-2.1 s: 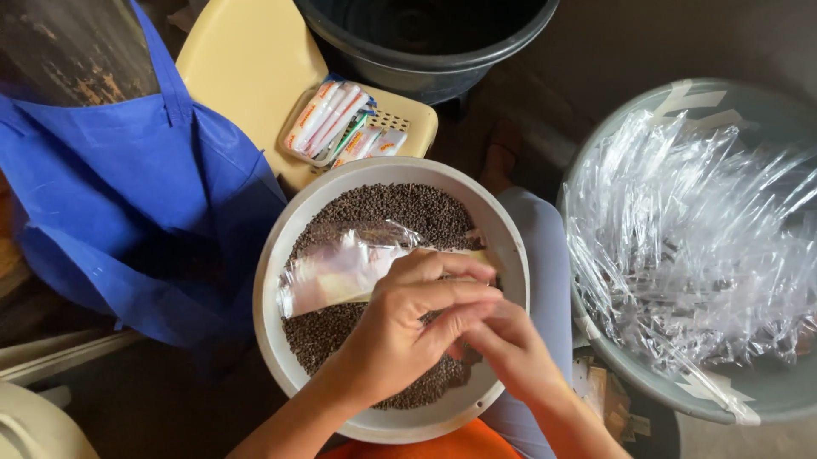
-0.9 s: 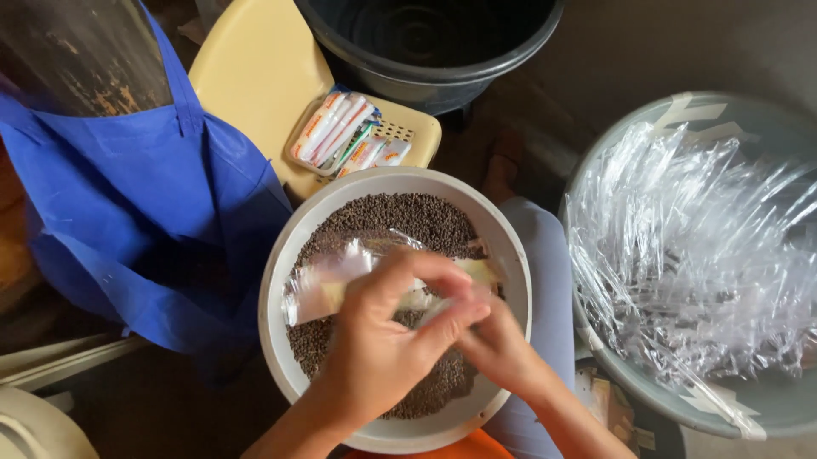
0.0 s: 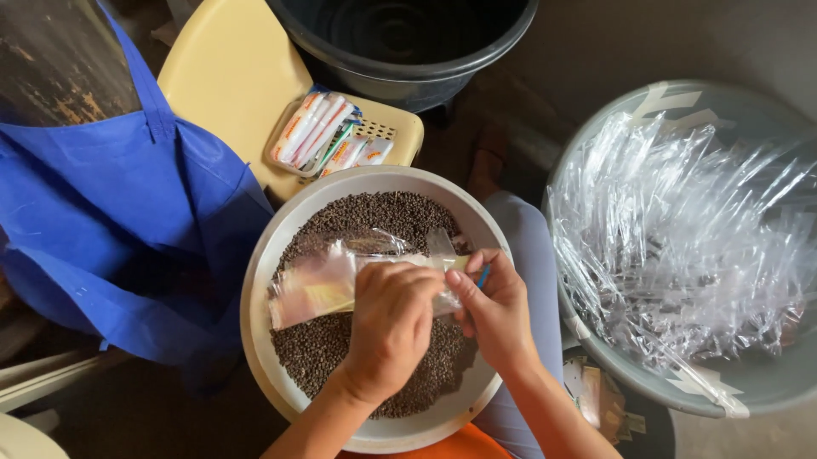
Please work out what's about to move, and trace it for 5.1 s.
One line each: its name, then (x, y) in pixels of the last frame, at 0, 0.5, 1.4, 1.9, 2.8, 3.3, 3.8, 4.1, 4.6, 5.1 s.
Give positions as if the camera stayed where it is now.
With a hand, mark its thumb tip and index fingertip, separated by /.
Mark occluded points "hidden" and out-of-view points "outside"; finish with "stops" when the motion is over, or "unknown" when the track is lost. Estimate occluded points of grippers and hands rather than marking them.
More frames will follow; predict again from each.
small blue-handled spoon: (483, 277) (505, 288) (473, 290) (455, 291) (486, 289) hidden hidden hidden (494, 303) hidden
narrow clear plastic bag: (442, 270) (457, 289) hidden hidden hidden hidden hidden hidden hidden hidden
narrow clear plastic bag: hidden hidden hidden hidden (422, 357) (403, 301) (409, 285) (465, 263) (449, 306) (420, 260)
left hand: (436, 287)/(442, 282) (453, 321)/(461, 285) (480, 270)/(479, 275) (479, 311)/(459, 226) (450, 369)/(427, 353) (461, 298)/(431, 276) (391, 247)/(396, 240) (427, 311)/(455, 282) (432, 309)/(430, 302) (384, 194)/(387, 200)
right hand: (455, 275)/(470, 270) (473, 293)/(470, 269) (624, 274)/(616, 274) (438, 297)/(431, 299) (498, 262)/(480, 283) (454, 322)/(444, 299) (471, 364)/(436, 345) (465, 275)/(470, 290) (474, 303)/(460, 330) (452, 335)/(448, 335)

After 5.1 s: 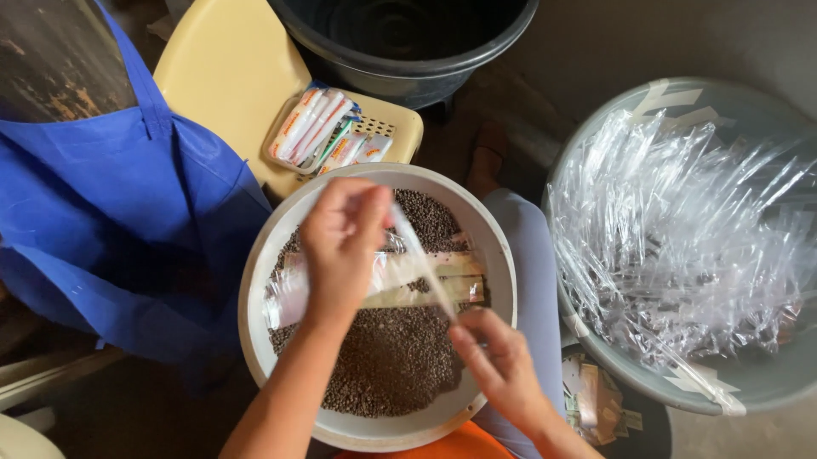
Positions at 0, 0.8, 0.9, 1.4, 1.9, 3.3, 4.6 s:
narrow clear plastic bag: hidden hidden hidden (415, 362) (418, 307) (444, 333) hidden
left hand: (387, 194)/(390, 200) (479, 285)/(485, 272) (482, 340)/(467, 325) (450, 376)/(429, 359) (480, 300)/(454, 286) (441, 308)/(442, 308) (468, 304)/(475, 294)
right hand: (454, 336)/(450, 335) (461, 297)/(454, 285) (448, 298)/(442, 294) (489, 273)/(470, 291) (456, 317)/(446, 291) (458, 324)/(454, 341) (440, 311)/(434, 303)

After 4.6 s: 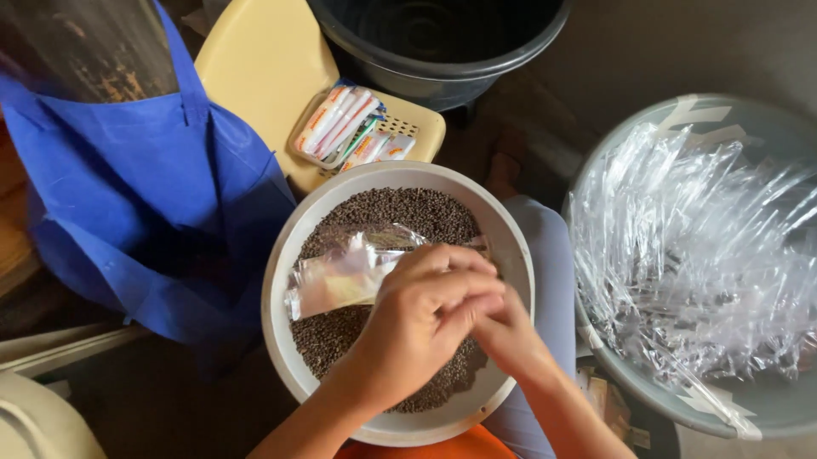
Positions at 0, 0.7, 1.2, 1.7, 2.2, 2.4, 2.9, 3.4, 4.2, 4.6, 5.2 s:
small blue-handled spoon: hidden (496, 322) (477, 359) (459, 394) (490, 310) (500, 284) (507, 305) (549, 314) (612, 327) hidden hidden
narrow clear plastic bag: hidden (444, 341) (436, 332) (430, 324) (462, 317) (476, 289) (476, 309) (457, 301) (531, 244) hidden hidden
left hand: (493, 302)/(501, 292) (486, 359)/(467, 316) (523, 346)/(497, 256) (432, 270)/(445, 258) (458, 312)/(479, 297) (468, 319)/(470, 271) (465, 329)/(473, 307) (450, 279)/(450, 289) (494, 190)/(498, 196) (487, 290)/(494, 296) (467, 383)/(426, 358)
right hand: (457, 309)/(450, 301) (504, 301)/(488, 312) (464, 328)/(458, 316) (461, 389)/(420, 376) (473, 294)/(458, 295) (476, 287)/(485, 287) (483, 309)/(473, 293) (465, 320)/(457, 325) (592, 321)/(584, 303) (677, 283)/(663, 275) (463, 298)/(453, 297)

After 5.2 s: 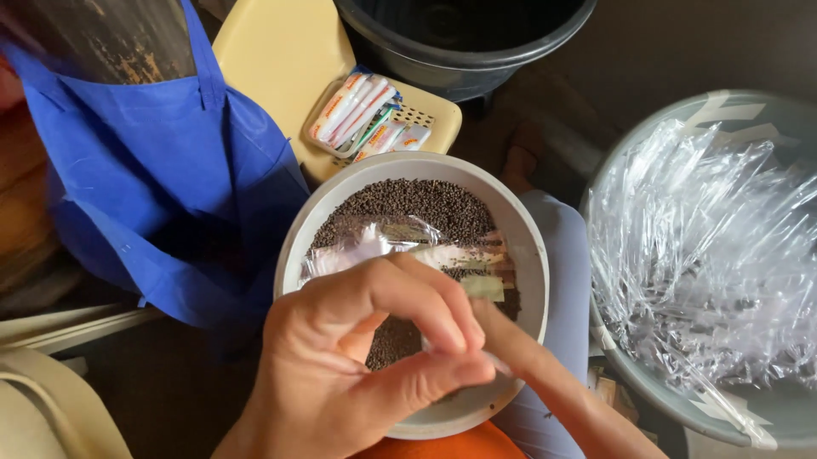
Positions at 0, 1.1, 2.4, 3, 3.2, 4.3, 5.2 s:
small blue-handled spoon: hidden hidden hidden hidden hidden (557, 290) (500, 268)
narrow clear plastic bag: (492, 361) (506, 298) (472, 289) hidden hidden hidden hidden
narrow clear plastic bag: hidden hidden hidden hidden hidden (459, 341) (490, 259)
left hand: (481, 385)/(441, 358) (505, 330)/(500, 322) (487, 316)/(484, 288) (475, 300)/(485, 285) (480, 295)/(486, 291) (489, 343)/(471, 301) (484, 301)/(484, 308)
right hand: (472, 294)/(462, 292) (520, 294)/(517, 292) (488, 288)/(492, 260) (650, 300)/(660, 287) (670, 297)/(651, 287) (570, 287)/(539, 294) (483, 275)/(473, 280)

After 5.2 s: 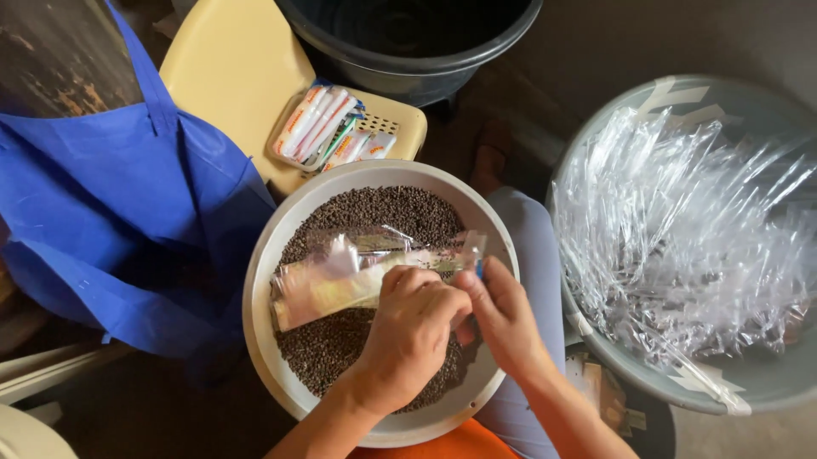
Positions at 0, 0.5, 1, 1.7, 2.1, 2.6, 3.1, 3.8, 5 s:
small blue-handled spoon: (480, 269) (512, 308) hidden hidden hidden hidden (490, 312) hidden (512, 300)
narrow clear plastic bag: (468, 261) (455, 313) (438, 260) (494, 238) hidden hidden hidden hidden hidden
narrow clear plastic bag: hidden hidden hidden hidden hidden (484, 378) (426, 361) (489, 295) (462, 300)
left hand: (464, 304)/(464, 310) (449, 300)/(449, 295) (398, 197)/(405, 207) (452, 189)/(458, 190) (462, 304)/(463, 303) (480, 404)/(443, 388) (465, 376)/(442, 357) (460, 324)/(465, 343) (461, 333)/(465, 294)
right hand: (464, 277)/(455, 282) (485, 316)/(474, 340) (478, 330)/(477, 323) (547, 311)/(533, 313) (666, 276)/(654, 271) (445, 313)/(437, 291) (498, 284)/(484, 306) (535, 258)/(530, 257) (475, 304)/(475, 290)

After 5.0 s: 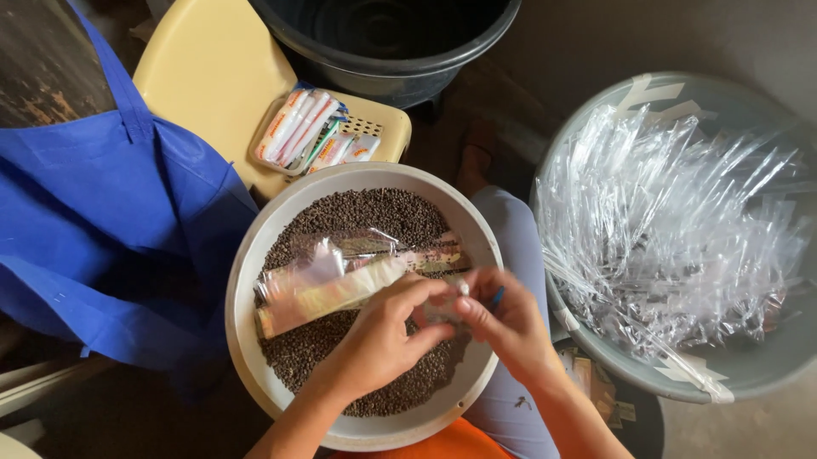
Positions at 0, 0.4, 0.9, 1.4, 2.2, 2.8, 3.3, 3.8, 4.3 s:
small blue-handled spoon: (497, 298) (520, 298) (544, 297) hidden hidden (446, 391) (524, 343) (576, 311) (614, 287)
narrow clear plastic bag: (447, 300) (454, 262) hidden hidden hidden hidden hidden hidden hidden
narrow clear plastic bag: hidden hidden hidden (371, 367) (421, 317) (412, 344) (425, 318) (440, 319) hidden
left hand: (447, 333)/(450, 294) (406, 205)/(408, 204) (473, 279)/(475, 280) (433, 388)/(367, 352) (457, 320)/(441, 306) (404, 281)/(415, 257) (427, 316)/(430, 302) (433, 290)/(438, 295) (454, 284)/(465, 260)
right hand: (460, 303)/(461, 289) (503, 330)/(500, 326) (566, 275)/(543, 278) (426, 297)/(421, 304) (451, 337)/(438, 314) (434, 388)/(411, 384) (425, 337)/(426, 329) (448, 321)/(443, 317) (611, 277)/(632, 260)

